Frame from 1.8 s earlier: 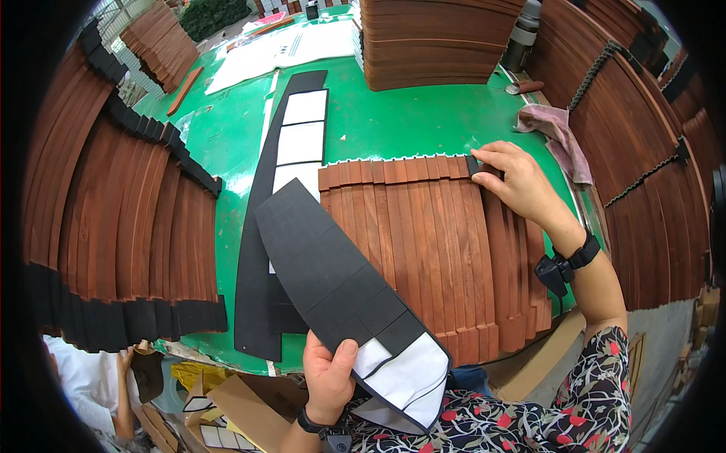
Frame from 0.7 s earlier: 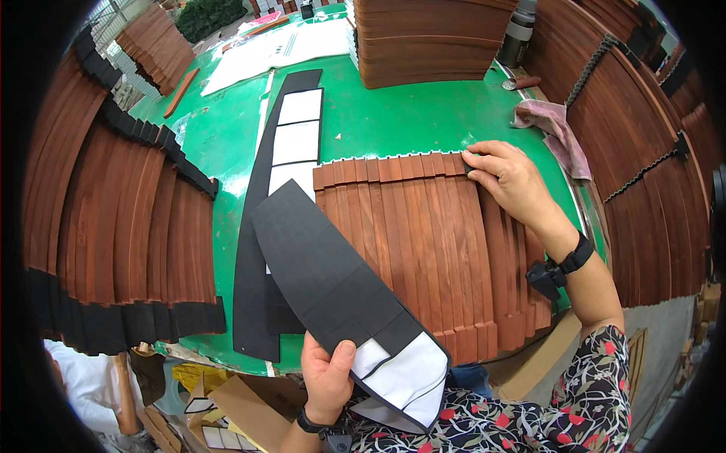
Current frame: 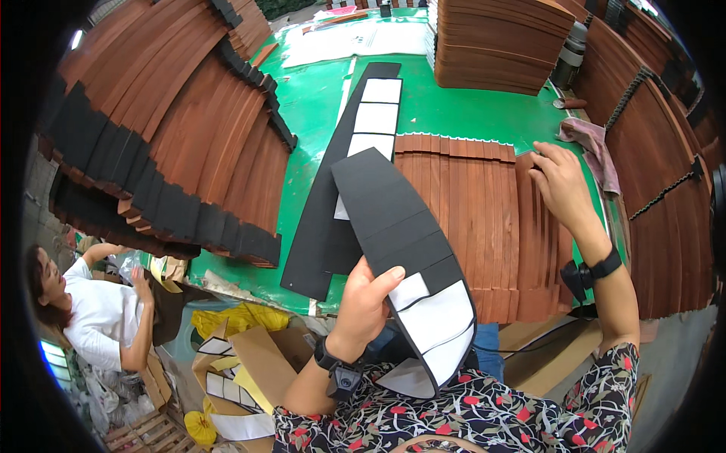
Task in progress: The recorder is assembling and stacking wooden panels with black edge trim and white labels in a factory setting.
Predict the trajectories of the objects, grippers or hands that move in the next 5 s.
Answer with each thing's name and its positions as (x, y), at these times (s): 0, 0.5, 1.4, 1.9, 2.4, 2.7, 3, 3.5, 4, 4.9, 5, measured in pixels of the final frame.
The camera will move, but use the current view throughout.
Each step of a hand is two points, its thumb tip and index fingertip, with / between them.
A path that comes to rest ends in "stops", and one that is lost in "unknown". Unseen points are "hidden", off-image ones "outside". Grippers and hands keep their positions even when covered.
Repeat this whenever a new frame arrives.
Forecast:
black foam pad sheet with white backing: (411, 260) (409, 264) (391, 263) (391, 259) (388, 257) (387, 255) (387, 254) (387, 253) hidden hidden hidden
small black foam pad: hidden (447, 263) (426, 272) (472, 216) (526, 144) (521, 137) (517, 142) (515, 146) (510, 153) stops
left hand: (398, 267)/(402, 244) (407, 289)/(425, 259) (389, 279)/(402, 261) (390, 280)/(399, 258) (387, 286)/(396, 264) unknown
right hand: (537, 171)/(536, 157) (454, 281)/(444, 242) (439, 286)/(432, 263) (483, 221)/(488, 210) (521, 156)/(518, 132) (522, 150)/(518, 122) (521, 155)/(513, 123) (520, 158)/(514, 133) (515, 162)/(513, 142) stops

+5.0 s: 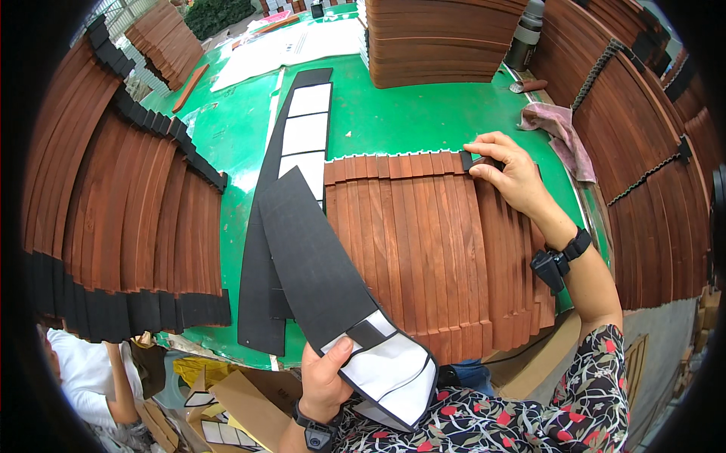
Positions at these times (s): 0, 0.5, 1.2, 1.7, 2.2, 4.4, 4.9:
black foam pad sheet with white backing: hidden (339, 300) (338, 300) hidden hidden (321, 362) (328, 352)
right hand: (473, 170)/(469, 148) (473, 171)/(467, 149) (475, 168)/(470, 146) (472, 170)/(467, 149) (474, 170)/(468, 148) (355, 373)/(321, 375) (357, 381)/(329, 390)

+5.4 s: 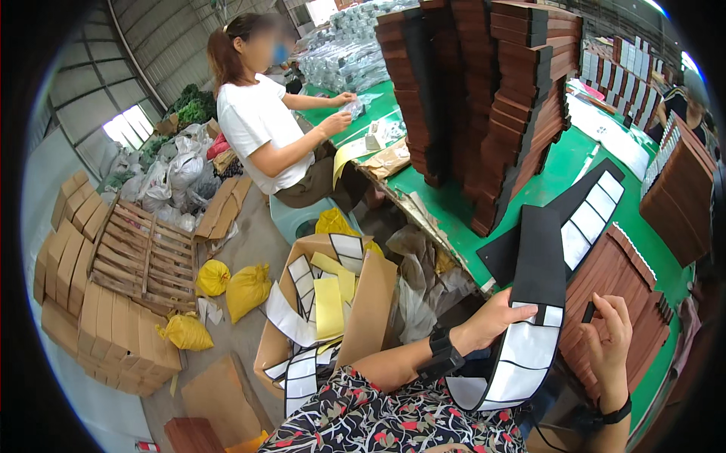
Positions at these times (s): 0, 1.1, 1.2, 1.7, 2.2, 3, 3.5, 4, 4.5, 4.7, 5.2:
black foam pad sheet with white backing: (537, 311) (564, 282) (563, 284) (538, 280) (541, 281) (542, 280) (544, 279) (543, 278) (546, 277) (547, 278) (576, 290)
small black foam pad: (589, 311) (656, 305) (657, 302) (666, 283) (656, 282) (654, 282) (654, 282) (653, 282) (655, 284) (658, 285) (667, 288)
small black foam pad: (540, 315) (560, 309) (559, 306) (534, 306) (534, 310) (535, 310) (537, 309) (537, 308) (539, 308) (541, 306) (574, 305)
reddish-brown wooden slat: hidden hidden hidden (638, 320) (638, 320) (638, 320) (638, 320) (638, 320) (633, 332) (629, 338) (646, 329)
left hand: (536, 309)/(542, 295) (551, 286)/(560, 276) (551, 283)/(559, 275) (528, 284)/(532, 274) (532, 288)/(531, 277) (534, 287)/(532, 279) (537, 286)/(535, 278) (536, 285)/(536, 276) (537, 287)/(538, 277) (539, 285)/(541, 274) (568, 282)/(576, 275)
right hand: (580, 331)/(594, 297) (650, 318)/(660, 298) (652, 318)/(661, 298) (659, 295)/(665, 281) (647, 296)/(655, 282) (645, 296)/(653, 283) (645, 296)/(653, 284) (644, 296)/(652, 281) (645, 299)/(651, 290) (647, 305)/(653, 297) (604, 321)/(614, 300)

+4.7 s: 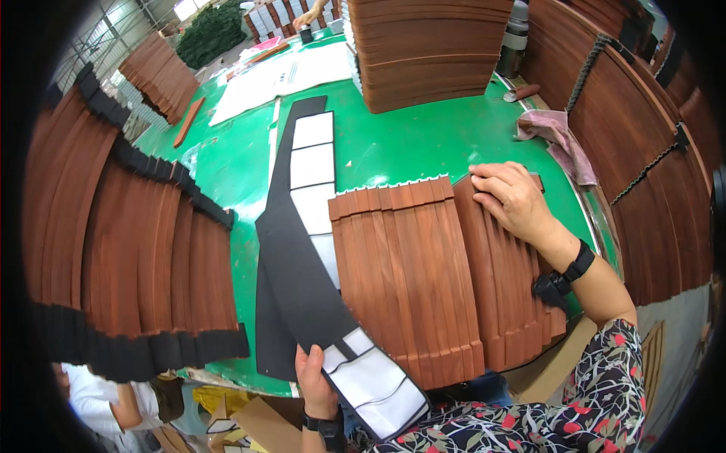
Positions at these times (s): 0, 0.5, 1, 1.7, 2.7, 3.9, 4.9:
black foam pad sheet with white backing: (323, 319) (349, 327) (346, 330) (342, 314) (339, 311) (339, 311) (339, 390)
small black foam pad: (469, 187) (487, 191) stops
small black foam pad: (346, 350) (363, 343) (409, 264) (458, 168) (458, 183) (457, 183) (478, 190)
reddish-brown wooden slat: (488, 270) (497, 252) stops
reddish-brown wooden slat: (466, 274) (466, 274) (466, 274) (466, 274) (471, 274) (479, 275) (495, 305)
left hand: (317, 346)/(316, 318) (328, 336)/(333, 310) (331, 337)/(336, 315) (329, 330)/(336, 310) (326, 338)/(334, 314) (327, 335)/(334, 311) (297, 378)/(325, 350)
right hand: (480, 198)/(480, 185) (412, 341)/(395, 324) (389, 363)/(364, 349) (460, 182)/(455, 154) (462, 195)/(453, 169) (463, 193)/(453, 170) (380, 385)/(354, 371)

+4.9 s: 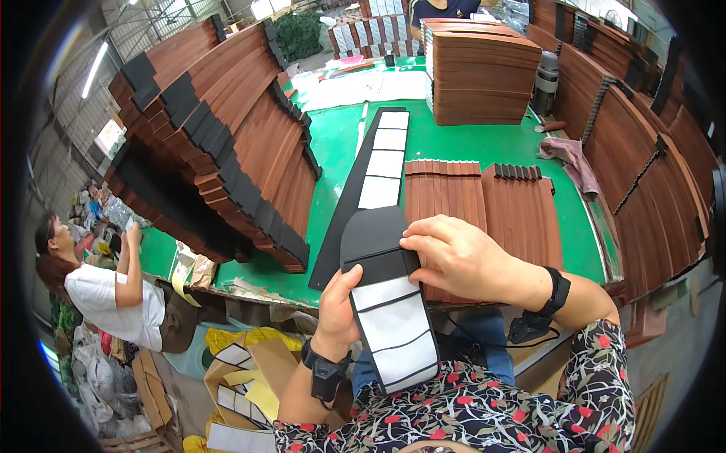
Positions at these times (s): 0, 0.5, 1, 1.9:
black foam pad sheet with white backing: (383, 285) (389, 285) (379, 266) (377, 259)
small black foam pad: (412, 260) (416, 259) (449, 202) (485, 175)
left hand: (356, 264)/(382, 249) (362, 267)/(387, 251) (359, 264)/(367, 243) (367, 282)/(375, 264)
right hand: (418, 275)/(408, 243) (426, 269)/(418, 249) (454, 215)/(444, 185) (488, 180)/(486, 164)

